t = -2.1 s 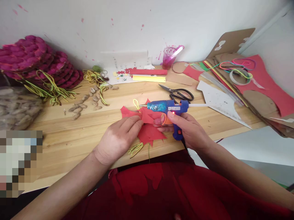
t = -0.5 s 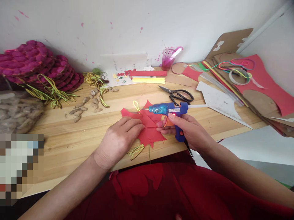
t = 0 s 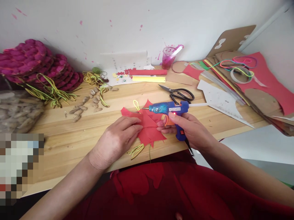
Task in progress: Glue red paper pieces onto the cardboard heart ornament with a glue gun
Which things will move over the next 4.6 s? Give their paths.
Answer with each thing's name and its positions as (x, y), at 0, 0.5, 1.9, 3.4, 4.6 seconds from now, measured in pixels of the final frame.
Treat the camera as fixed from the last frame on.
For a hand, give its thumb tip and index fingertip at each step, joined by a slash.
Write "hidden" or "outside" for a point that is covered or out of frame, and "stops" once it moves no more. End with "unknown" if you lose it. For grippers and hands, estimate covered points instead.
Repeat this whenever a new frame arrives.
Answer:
blue hot glue gun: (173, 111) (172, 111) (176, 109) (188, 107) (189, 107)
left hand: (138, 132)/(144, 128) (138, 133)/(145, 130) (134, 130)/(145, 121) (138, 132)/(153, 122) (136, 127)/(149, 116)
right hand: (168, 113)/(163, 120) (167, 114)/(163, 120) (171, 111)/(167, 120) (185, 109)/(176, 117) (187, 109)/(178, 118)

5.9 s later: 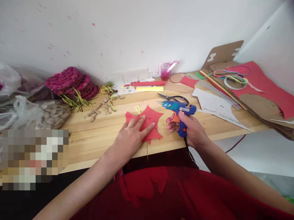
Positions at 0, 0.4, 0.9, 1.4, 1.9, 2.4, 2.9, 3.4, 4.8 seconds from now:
blue hot glue gun: (181, 109) (180, 110) (190, 121) (176, 126) (175, 125) (176, 127) (179, 127) (191, 121) (184, 108)
left hand: (139, 132)/(153, 123) (138, 132)/(153, 125) (155, 127)/(155, 129) (149, 123)/(152, 125) (149, 123)/(153, 123) (143, 132)/(155, 126) (145, 135)/(155, 127) (142, 133)/(156, 127) (138, 117)/(137, 113)
right hand: (178, 112)/(174, 120) (177, 113)/(171, 119) (186, 125)/(182, 135) (173, 130)/(180, 141) (172, 130)/(183, 142) (174, 132)/(185, 145) (176, 132)/(186, 147) (187, 124)/(184, 135) (183, 106)/(177, 117)

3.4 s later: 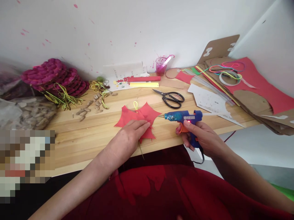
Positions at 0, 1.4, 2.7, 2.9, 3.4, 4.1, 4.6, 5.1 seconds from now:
blue hot glue gun: (186, 117) (180, 104) (177, 100) (168, 98) (154, 99) (156, 107) (174, 100) (186, 99)
red paper-covered ornament with yellow loop and tassel: (138, 121) (139, 124) (141, 123) (142, 122) (140, 123) (139, 120) (141, 126) (132, 126)
left hand: (136, 131)/(151, 125) (131, 115)/(130, 110) (129, 114)/(127, 106) (128, 112)/(127, 104) (137, 125)/(134, 107) (140, 139)/(147, 123) (118, 124)/(115, 118) (103, 120)/(105, 123)
right hand: (182, 121)/(180, 132) (178, 102)/(172, 114) (177, 100)/(171, 110) (164, 100)/(162, 108) (139, 115)/(143, 112) (145, 129)/(151, 130) (160, 114)/(163, 110) (174, 104)/(178, 106)

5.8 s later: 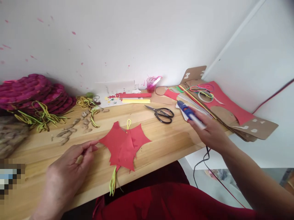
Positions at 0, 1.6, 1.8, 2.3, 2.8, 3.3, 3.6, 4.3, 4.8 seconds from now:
blue hot glue gun: (188, 112) hidden (193, 120) stops
red paper-covered ornament with yellow loop and tassel: (124, 145) (109, 156) stops
left hand: (92, 151)/(94, 145) (96, 154)/(104, 140) (100, 156)/(108, 139) (94, 164)/(100, 144) (84, 170)/(89, 147) (84, 175)/(89, 146) (87, 174)/(87, 145) (87, 172)/(85, 143) (90, 173)/(84, 143)

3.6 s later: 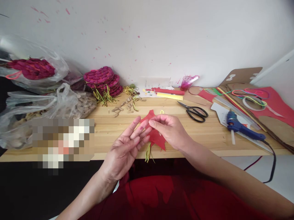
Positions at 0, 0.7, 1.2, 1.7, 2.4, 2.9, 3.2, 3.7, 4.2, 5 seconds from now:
left hand: (139, 136)/(139, 118) (140, 135)/(138, 117) (142, 136)/(140, 115) (132, 129)/(131, 113) (114, 140)/(110, 127) (104, 141)/(106, 138) (143, 134)/(142, 136) (150, 137)/(146, 139) (149, 138)/(143, 142) (149, 138)/(143, 142)
right hand: (149, 121)/(149, 124) (147, 124)/(149, 127) (143, 127)/(144, 128) (141, 130)/(141, 130) (126, 174)/(138, 171) (155, 142)/(158, 146) (161, 135)/(162, 143) (147, 139)/(144, 134) (149, 139)/(148, 141) (146, 140)/(150, 142)

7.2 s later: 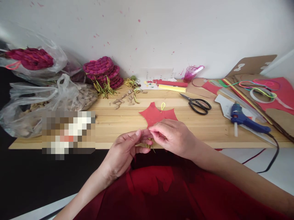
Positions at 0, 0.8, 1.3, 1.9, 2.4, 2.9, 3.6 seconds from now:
red paper-covered ornament with yellow loop and tassel: (158, 117) (158, 117) (158, 117) (159, 119) (160, 119) (164, 118) (171, 122)
left hand: (143, 132)/(152, 133) (142, 131)/(148, 123) (132, 123)/(133, 119) (143, 118)/(142, 119) (131, 116)/(130, 118) (155, 127)/(157, 116) (158, 138)/(168, 118)
right hand: (155, 130)/(153, 135) (149, 129)/(151, 132) (145, 145)/(149, 150) (169, 125)/(167, 125) (168, 126)/(166, 126) (176, 121)/(174, 119) (187, 116)/(183, 114)

